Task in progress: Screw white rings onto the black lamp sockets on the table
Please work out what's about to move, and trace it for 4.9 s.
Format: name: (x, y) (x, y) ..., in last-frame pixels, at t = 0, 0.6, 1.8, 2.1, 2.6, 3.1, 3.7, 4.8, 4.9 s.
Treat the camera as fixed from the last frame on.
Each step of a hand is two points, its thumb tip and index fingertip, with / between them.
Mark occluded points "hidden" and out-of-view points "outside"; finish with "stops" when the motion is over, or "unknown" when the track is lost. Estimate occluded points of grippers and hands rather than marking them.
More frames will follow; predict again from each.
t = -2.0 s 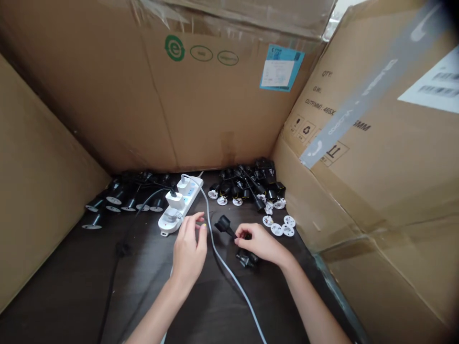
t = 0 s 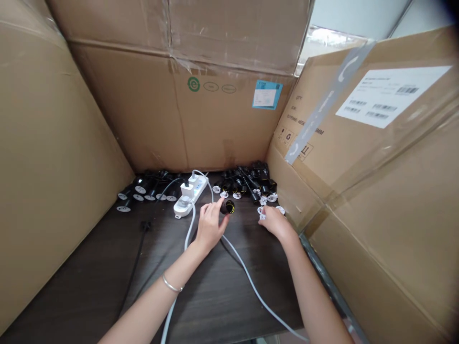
white ring: (262, 212) (243, 203) (237, 210) (235, 212) (236, 210) (234, 213) (235, 213) (228, 217) (227, 217)
left hand: (227, 215)/(224, 199) (230, 217)/(227, 200) (228, 216)/(226, 200) (228, 216)/(226, 201) (231, 218)/(229, 203) (230, 218)/(228, 203) (231, 219)/(230, 204) (226, 222)/(228, 207) (225, 221)/(227, 207)
right hand: (259, 221)/(259, 213) (240, 210)/(244, 197) (235, 218)/(233, 205) (236, 215)/(234, 206) (234, 214)/(236, 207) (234, 215)/(237, 210) (237, 209)/(239, 214) (233, 216)/(232, 212) (234, 216)/(232, 212)

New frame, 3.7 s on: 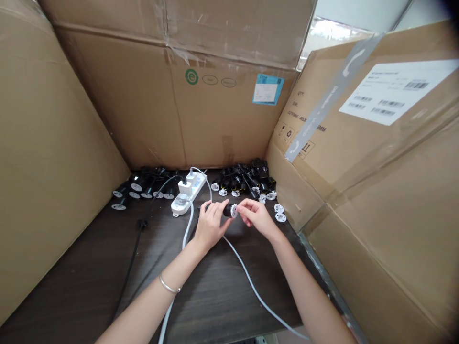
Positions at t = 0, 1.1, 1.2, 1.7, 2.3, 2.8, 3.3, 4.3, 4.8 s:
left hand: (230, 217)/(229, 201) (225, 220)/(227, 205) (224, 219)/(227, 204) (229, 217)/(231, 204) (230, 220)/(225, 202) (232, 222)/(223, 202) (223, 215)/(217, 197) (224, 215)/(224, 199) (222, 213)/(220, 197)
right hand: (237, 207)/(239, 211) (233, 214)/(231, 210) (233, 214)/(231, 210) (233, 217)/(232, 208) (233, 213)/(228, 204) (230, 212)/(222, 202) (232, 211)/(225, 197) (231, 214)/(225, 199) (231, 212)/(224, 201)

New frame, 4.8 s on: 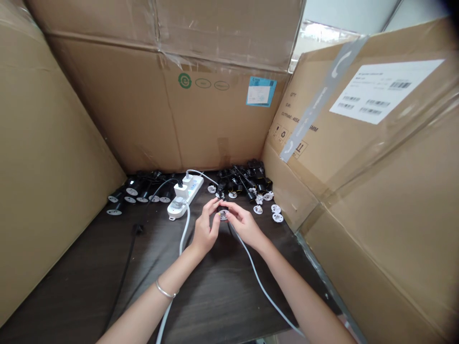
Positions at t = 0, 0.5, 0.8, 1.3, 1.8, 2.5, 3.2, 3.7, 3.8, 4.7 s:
right hand: (227, 214)/(220, 204) (229, 214)/(219, 203) (230, 212)/(228, 202) (228, 214)/(225, 202) (231, 212)/(225, 202) (231, 213)/(226, 195) (232, 211)/(224, 201) stops

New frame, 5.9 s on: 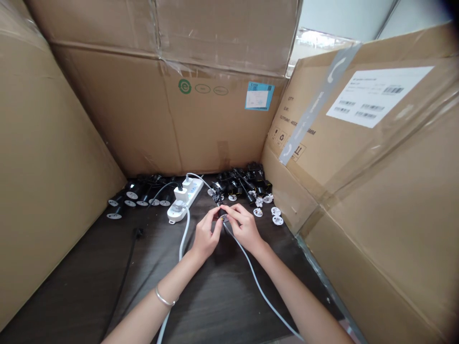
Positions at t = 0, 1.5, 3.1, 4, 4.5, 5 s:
black lamp socket with branched stem: (221, 209) (224, 206) (99, 178) (112, 188) (119, 193) (119, 193)
white ring: (224, 218) (224, 215) hidden hidden (113, 201) (113, 201)
left hand: (220, 220)/(221, 209) (218, 217)/(222, 203) (102, 186)/(93, 178) (106, 177)/(105, 163) unknown
right hand: (230, 215)/(220, 205) (230, 216)/(226, 203) (230, 217)/(228, 203) (233, 213)/(229, 204) (260, 199)/(256, 194) (267, 191)/(264, 185)

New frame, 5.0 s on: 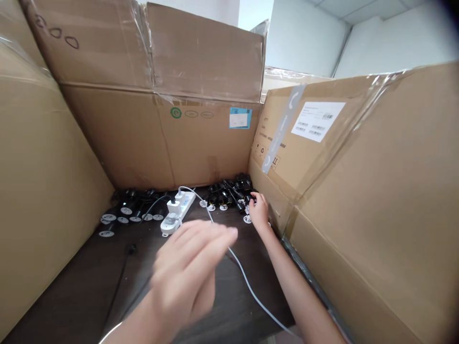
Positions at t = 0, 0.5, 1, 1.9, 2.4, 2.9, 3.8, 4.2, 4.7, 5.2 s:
black lamp socket with wired white disc: hidden (236, 191) (230, 206) (220, 216) (222, 217) (220, 219) (222, 216) (217, 222) (214, 225) (214, 230)
left hand: (219, 249)/(232, 236) (210, 234)/(216, 233) (207, 228)/(199, 212) (212, 229)/(209, 220) (212, 232)/(210, 221) (215, 232)/(209, 222) (200, 222)/(208, 221) (192, 218)/(210, 218) (189, 217)/(204, 215) (189, 218)/(202, 215)
right hand: (254, 199)/(251, 194) (236, 193)/(233, 192) (226, 207)/(229, 206) (219, 219)/(221, 216) (218, 222)/(222, 217) (214, 227)/(219, 219) (218, 220)/(223, 215) (212, 229)/(217, 220) (207, 234)/(212, 224) (207, 238)/(209, 229)

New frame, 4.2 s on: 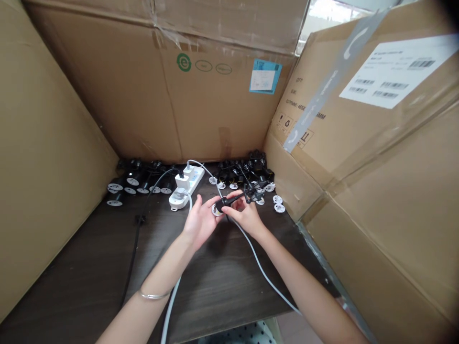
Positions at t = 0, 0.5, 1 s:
left hand: (202, 194)/(221, 196) (199, 192)/(215, 191) (198, 193)/(213, 192)
right hand: (224, 208)/(229, 199) (219, 212)/(224, 202) (219, 217)/(222, 207)

